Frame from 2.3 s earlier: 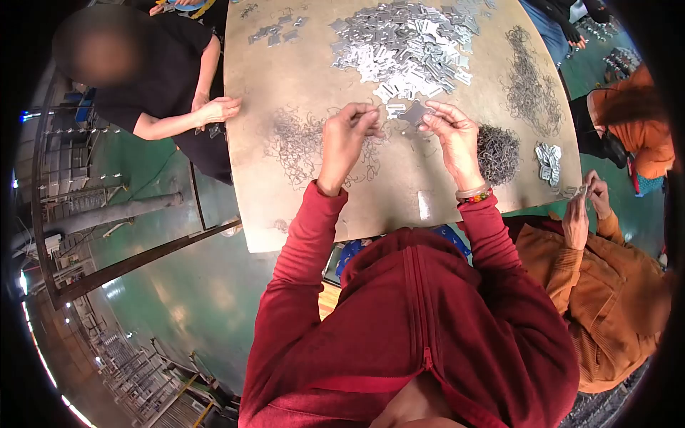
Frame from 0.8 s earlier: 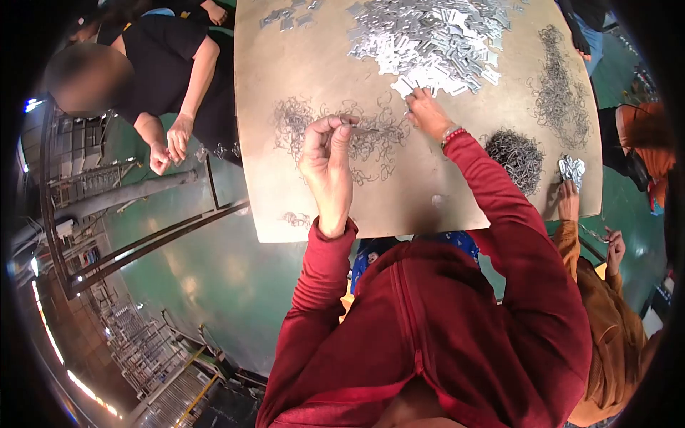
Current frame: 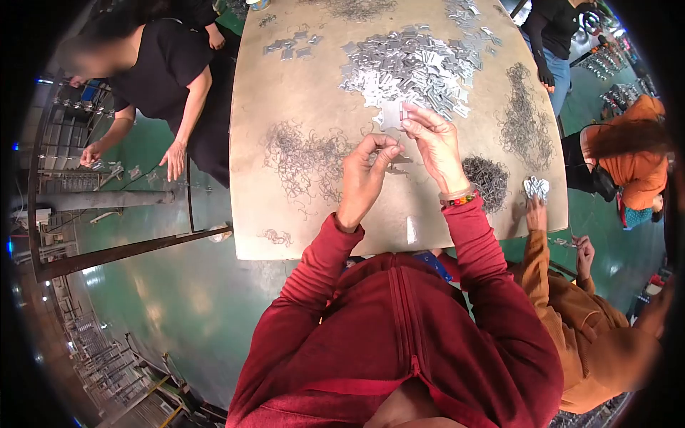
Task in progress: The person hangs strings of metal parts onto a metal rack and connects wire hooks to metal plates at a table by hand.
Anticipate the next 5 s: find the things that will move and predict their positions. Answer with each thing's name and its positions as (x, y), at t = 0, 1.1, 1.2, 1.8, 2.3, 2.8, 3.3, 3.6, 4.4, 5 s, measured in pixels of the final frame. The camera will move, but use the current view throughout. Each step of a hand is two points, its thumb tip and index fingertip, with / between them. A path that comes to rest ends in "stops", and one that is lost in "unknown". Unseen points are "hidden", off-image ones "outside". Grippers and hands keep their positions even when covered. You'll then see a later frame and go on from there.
string of hooked metal plates: (396, 167) (376, 178) (375, 176) (355, 169) (369, 183) (381, 182) (382, 178) (394, 174) (358, 168) (325, 224)
flat silver metal plate: (392, 114) (378, 134) (374, 134) (367, 133) (391, 147) (396, 155) (393, 156) (399, 155) hidden hidden
left hand: (394, 148)/(394, 146) (375, 167)/(375, 165) (373, 168)/(371, 165) (305, 180)/(302, 175) (314, 194)/(316, 189) (306, 171)/(310, 166) (382, 140)/(389, 139) (388, 135)/(394, 136) (343, 167)/(347, 165) (322, 213)/(328, 205)
right hand: (408, 126)/(406, 105) (389, 142)/(388, 122) (384, 141)/(383, 122) (375, 143)/(382, 117) (398, 160)/(411, 134) (401, 166)/(412, 147) (401, 165)/(407, 148) (406, 165)/(410, 150) (418, 125)/(433, 115) (434, 138)/(432, 138)

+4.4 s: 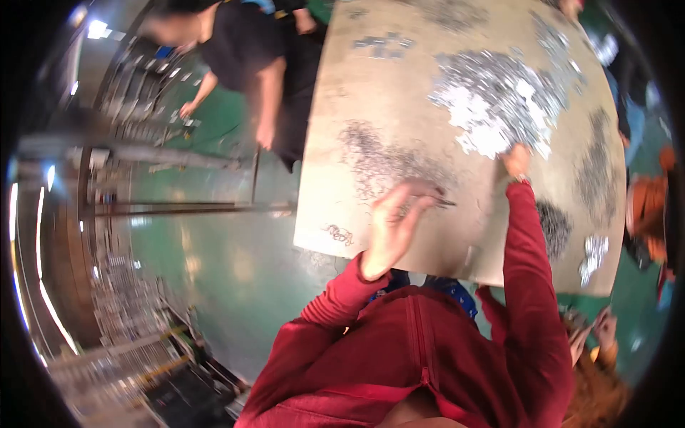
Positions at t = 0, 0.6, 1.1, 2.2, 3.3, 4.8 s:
string of hooked metal plates: (441, 202) (399, 255) (420, 309) (472, 327) (466, 371) (441, 338)
flat silver metal plate: hidden hidden hidden (503, 324) (487, 386) hidden
left hand: (427, 197)/(431, 196) (399, 245)/(406, 238) (414, 290)/(422, 286) (451, 297)/(458, 289) (401, 240)/(405, 230) (301, 227)/(290, 227)
right hand: (499, 155)/(514, 148) (513, 174)/(510, 174) (491, 209)/(500, 184) (504, 340)/(520, 326) (483, 390)/(493, 388) (451, 372)/(457, 365)

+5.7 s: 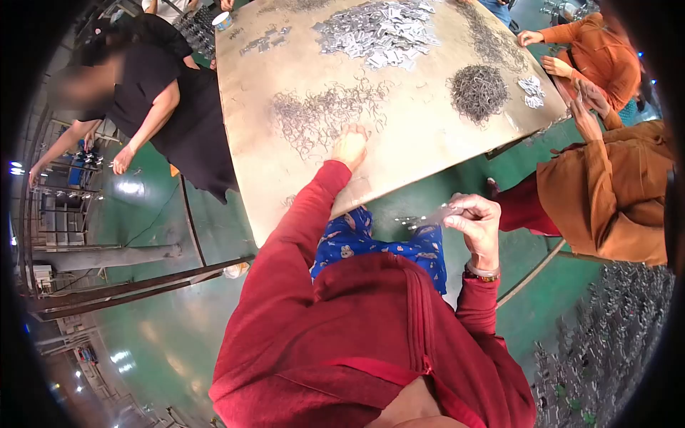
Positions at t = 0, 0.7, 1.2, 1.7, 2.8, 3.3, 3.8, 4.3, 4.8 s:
string of hooked metal plates: (412, 223) (405, 241) (395, 232) (398, 235) hidden hidden hidden (401, 202) (402, 203)
flat silver metal plate: (439, 216) (420, 223) (406, 211) (411, 213) hidden hidden hidden hidden hidden
flat silver metal plate: hidden hidden hidden hidden hidden (409, 71) (409, 164) (416, 182) (417, 173)
left hand: (361, 137)/(360, 132) (329, 169)/(328, 164) (323, 149)/(320, 143) (383, 181)/(388, 176) (413, 196)/(414, 194) (403, 195)/(406, 192) (402, 191)/(403, 189) (380, 158)/(378, 151) (371, 122)/(368, 120)
right hand: (446, 221)/(454, 209) (430, 225)/(436, 217) (414, 219)/(420, 209) (418, 221)/(422, 211) (420, 79)/(422, 83) (411, 77)/(417, 72) (415, 166)/(417, 158) (420, 187)/(424, 177) (420, 179)/(423, 171)

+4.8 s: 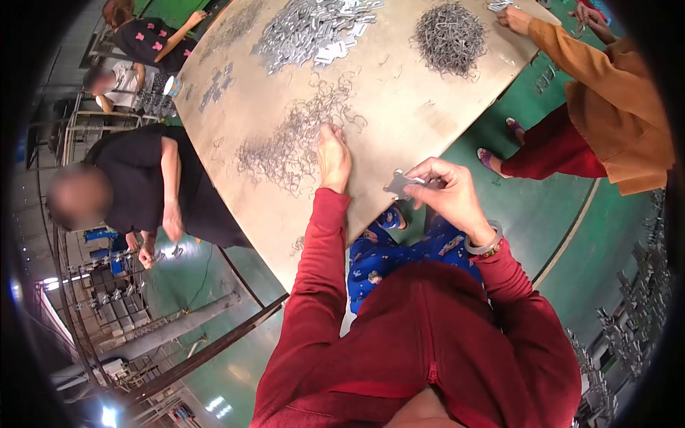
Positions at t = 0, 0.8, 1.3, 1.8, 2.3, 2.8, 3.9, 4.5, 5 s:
string of hooked metal plates: (397, 225) (402, 224) (399, 222) (396, 219) (393, 217) (402, 231) (379, 197) (384, 240) (375, 223)
flat silver metal plate: (402, 184) (405, 203) hidden hidden hidden hidden hidden hidden hidden
flat silver metal plate: hidden hidden hidden (338, 55) (370, 145) (389, 171) (394, 184) (394, 222) (386, 215)
left hand: (341, 132)/(338, 130) (392, 193)/(396, 189) (402, 224)/(403, 225) (394, 205)/(393, 203) (389, 207)/(390, 203) (396, 208)/(396, 205) (380, 77)/(378, 60) (302, 150)/(302, 140) (361, 74)/(361, 71)
right hand: (408, 190)/(408, 179) (412, 207)/(414, 197) (400, 111)/(395, 116) (338, 61)/(340, 50) (379, 145)/(379, 130) (398, 173)/(395, 155) (407, 186)/(408, 171) (406, 222)/(406, 207) (403, 217)/(403, 204)

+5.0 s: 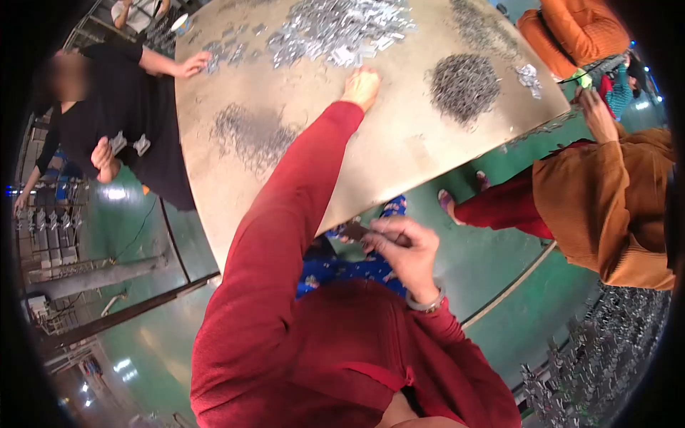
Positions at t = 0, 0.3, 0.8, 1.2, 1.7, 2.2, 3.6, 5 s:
string of hooked metal plates: (342, 234) (352, 234) (343, 248) (352, 243) (353, 246) hidden (370, 237) (367, 241)
flat silver metal plate: (355, 230) (368, 223) (354, 226) (359, 224) hidden hidden hidden hidden
flat silver metal plate: hidden hidden hidden hidden hidden hidden (378, 195) (381, 209)
left hand: (369, 85)/(370, 82) (353, 114)/(357, 110) (346, 214)/(354, 208) (350, 218)/(356, 214) (355, 227)/(358, 228) (349, 215)/(352, 218) (364, 226)/(368, 220) (358, 206)/(365, 198)
right hand: (371, 237)/(375, 225) (378, 229)/(384, 217) (368, 229)/(375, 218) (370, 231)/(377, 223) (376, 100)/(373, 95) (341, 57)/(341, 29) (379, 204)/(389, 157) (395, 212)/(390, 190)

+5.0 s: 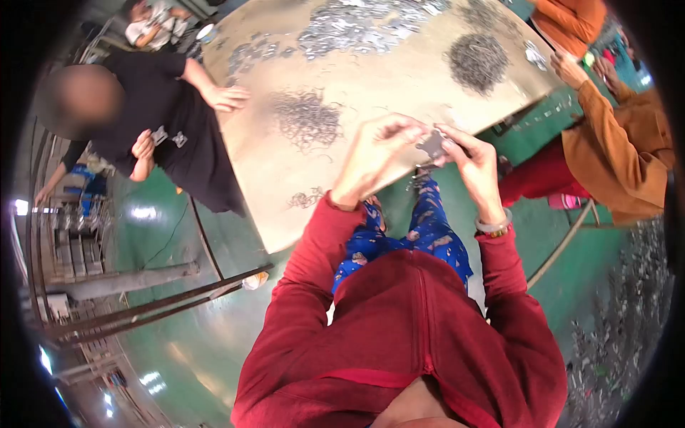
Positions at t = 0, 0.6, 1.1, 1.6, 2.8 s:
flat silver metal plate: (432, 143) (430, 155) (433, 161) hidden hidden
left hand: (416, 131)/(421, 126) (424, 140)/(424, 143) (426, 147)/(426, 147) (451, 150)/(446, 143) (455, 147)/(458, 129)
right hand: (444, 143)/(437, 127) (440, 152)/(436, 137) (445, 161)/(438, 147) (457, 165)/(458, 144) unknown

